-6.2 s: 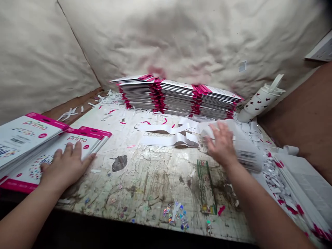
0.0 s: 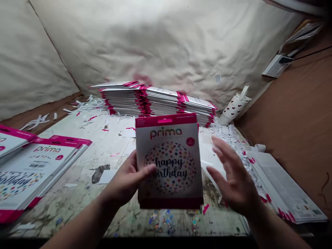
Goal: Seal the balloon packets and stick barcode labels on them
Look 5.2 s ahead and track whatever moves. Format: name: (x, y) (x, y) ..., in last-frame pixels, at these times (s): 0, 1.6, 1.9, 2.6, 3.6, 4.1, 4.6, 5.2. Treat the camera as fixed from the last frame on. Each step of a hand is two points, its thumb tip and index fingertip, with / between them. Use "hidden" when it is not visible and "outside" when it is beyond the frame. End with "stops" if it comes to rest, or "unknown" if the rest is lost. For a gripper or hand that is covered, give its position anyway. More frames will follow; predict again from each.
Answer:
bundle of pink and white balloon packets: (169, 163) (155, 181) (157, 186) stops
long strip of barcode labels: (212, 159) (212, 159) (212, 159) (228, 156) (258, 177) (258, 178) (227, 166) (193, 153)
white paper band: (110, 176) (110, 176) (110, 176) (110, 176) (110, 176) (110, 176) (110, 176) (132, 176)
small barcode label: hidden hidden hidden hidden (253, 177) (251, 175) (260, 196) (193, 148)
left hand: (157, 165)/(158, 152) (119, 194)/(125, 174) (161, 190)/(167, 183) (237, 157)/(237, 159) (252, 160)/(252, 158) (247, 159)/(251, 162) unknown
right hand: (203, 183)/(202, 157) (160, 174)/(166, 162) (252, 177)/(250, 171) (248, 179)/(246, 171) (264, 178)/(275, 170) (263, 176)/(263, 174) (254, 202)/(272, 181) (187, 168)/(190, 145)

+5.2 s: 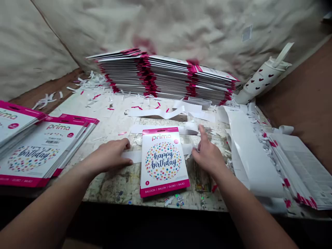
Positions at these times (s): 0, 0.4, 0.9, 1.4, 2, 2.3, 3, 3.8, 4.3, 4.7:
bundle of pink and white balloon packets: (163, 161) (163, 161) (159, 168) (160, 169) (159, 168) (158, 167) (164, 164) (160, 165) (123, 168) (47, 147)
white paper band: (135, 156) (131, 155) (151, 146) (155, 154) (157, 154) (151, 150) (159, 156) (159, 156) (132, 154) (92, 146)
small barcode label: (203, 129) (210, 117) hidden hidden hidden (171, 151) (165, 144) (161, 154) (139, 153) (96, 145)
left hand: (132, 161)/(129, 153) (129, 154)/(123, 160) (158, 154)/(153, 156) (159, 153)/(158, 155) (162, 153)/(159, 157) (163, 152)/(162, 157) (166, 178)/(164, 160) (167, 182)/(168, 165) (121, 150)/(123, 137) (62, 138)/(48, 127)
right hand: (195, 149)/(200, 125) (199, 148)/(206, 125) (165, 160)/(158, 142) (169, 169)/(159, 148) (170, 169)/(164, 148) (169, 170)/(160, 153) (174, 151)/(176, 146) (169, 163)/(169, 150) (174, 167)/(174, 149) (188, 138)/(186, 128)

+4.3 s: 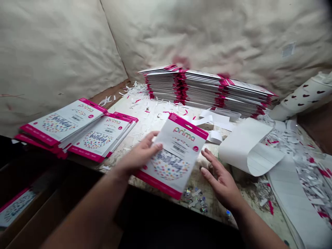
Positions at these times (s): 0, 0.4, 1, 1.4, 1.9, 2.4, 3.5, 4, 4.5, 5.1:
bundle of pink and white balloon packets: (172, 155) (113, 132) (127, 127) stops
bundle of pink and white balloon packets: hidden hidden (249, 82) (249, 82) (249, 82) (249, 82) (244, 79) (242, 81) (269, 69) (253, 178)
white paper band: (174, 147) (146, 135) (114, 122) hidden hidden hidden hidden hidden hidden hidden
white paper band: hidden (188, 134) (199, 133) (217, 129) (217, 130) (217, 130) (184, 158) stops
small barcode label: (179, 147) (149, 135) (115, 122) hidden hidden hidden hidden hidden hidden hidden
left hand: (164, 143)/(162, 134) (118, 128)/(111, 119) (191, 134)/(190, 132) (221, 128)/(216, 132) (222, 127)/(218, 131) (222, 124)/(216, 125) unknown
right hand: (203, 169)/(203, 152) (217, 145)/(214, 135) (216, 139)/(215, 124) (219, 137)/(224, 122) (220, 137)/(224, 122) (220, 134)/(223, 119) (245, 88)/(244, 80) (248, 89)/(247, 81) (289, 75)/(279, 72) (269, 186)/(272, 172)

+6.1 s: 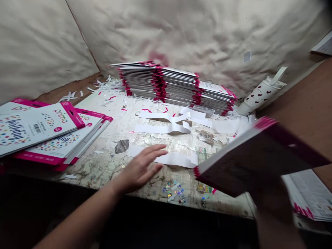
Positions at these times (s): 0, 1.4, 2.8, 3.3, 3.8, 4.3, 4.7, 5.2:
bundle of pink and white balloon packets: (257, 159) (178, 157) stops
long strip of barcode labels: (236, 130) (254, 148) (271, 138) (252, 155) (253, 161) (224, 135) (214, 140) (214, 140)
white paper band: (169, 158) (169, 158) (169, 158) (169, 158) (169, 158) (169, 158) (152, 152) (151, 153)
small barcode label: hidden hidden hidden (257, 152) (265, 152) (246, 131) (209, 128) (214, 129)
right hand: (255, 171)/(257, 163) (257, 169)/(266, 163) (275, 160)/(272, 143) (266, 158)/(266, 150) (275, 164)/(274, 157) (213, 166)/(245, 140) (200, 155)/(208, 133) (210, 150)/(216, 131)

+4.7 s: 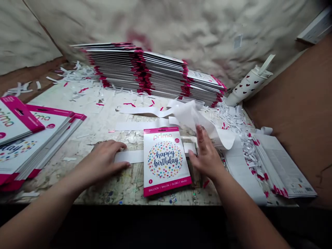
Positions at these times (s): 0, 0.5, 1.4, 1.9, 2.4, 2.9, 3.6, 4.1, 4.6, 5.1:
bundle of pink and white balloon packets: (165, 160) (165, 160) (161, 164) (161, 163) (163, 163) (167, 158) (166, 158) (170, 168) (32, 130) outside
long strip of barcode labels: (202, 124) (202, 124) (202, 124) (202, 124) (202, 124) (205, 140) (212, 143) (198, 142) stops
white paper band: (134, 157) (132, 158) (159, 146) (160, 144) (162, 152) (163, 151) (163, 152) (168, 157) hidden hidden
small barcode label: (198, 123) (204, 124) hidden hidden hidden (168, 151) (167, 152) (170, 157) (38, 125) hidden
left hand: (129, 161)/(125, 151) (129, 160)/(122, 163) (162, 155)/(159, 158) (166, 150)/(164, 156) (157, 161)/(163, 154) (167, 176)/(165, 158) (170, 182)/(171, 164) (156, 211)/(167, 174) (19, 174)/(54, 136) outside
right hand: (190, 153)/(197, 130) (200, 146)/(206, 127) (169, 169)/(165, 144) (170, 170)/(167, 145) (170, 171)/(169, 147) (172, 148)/(177, 148) (177, 159)/(178, 147) (174, 153)/(172, 155) (144, 156)/(139, 140) (146, 150)/(137, 146)

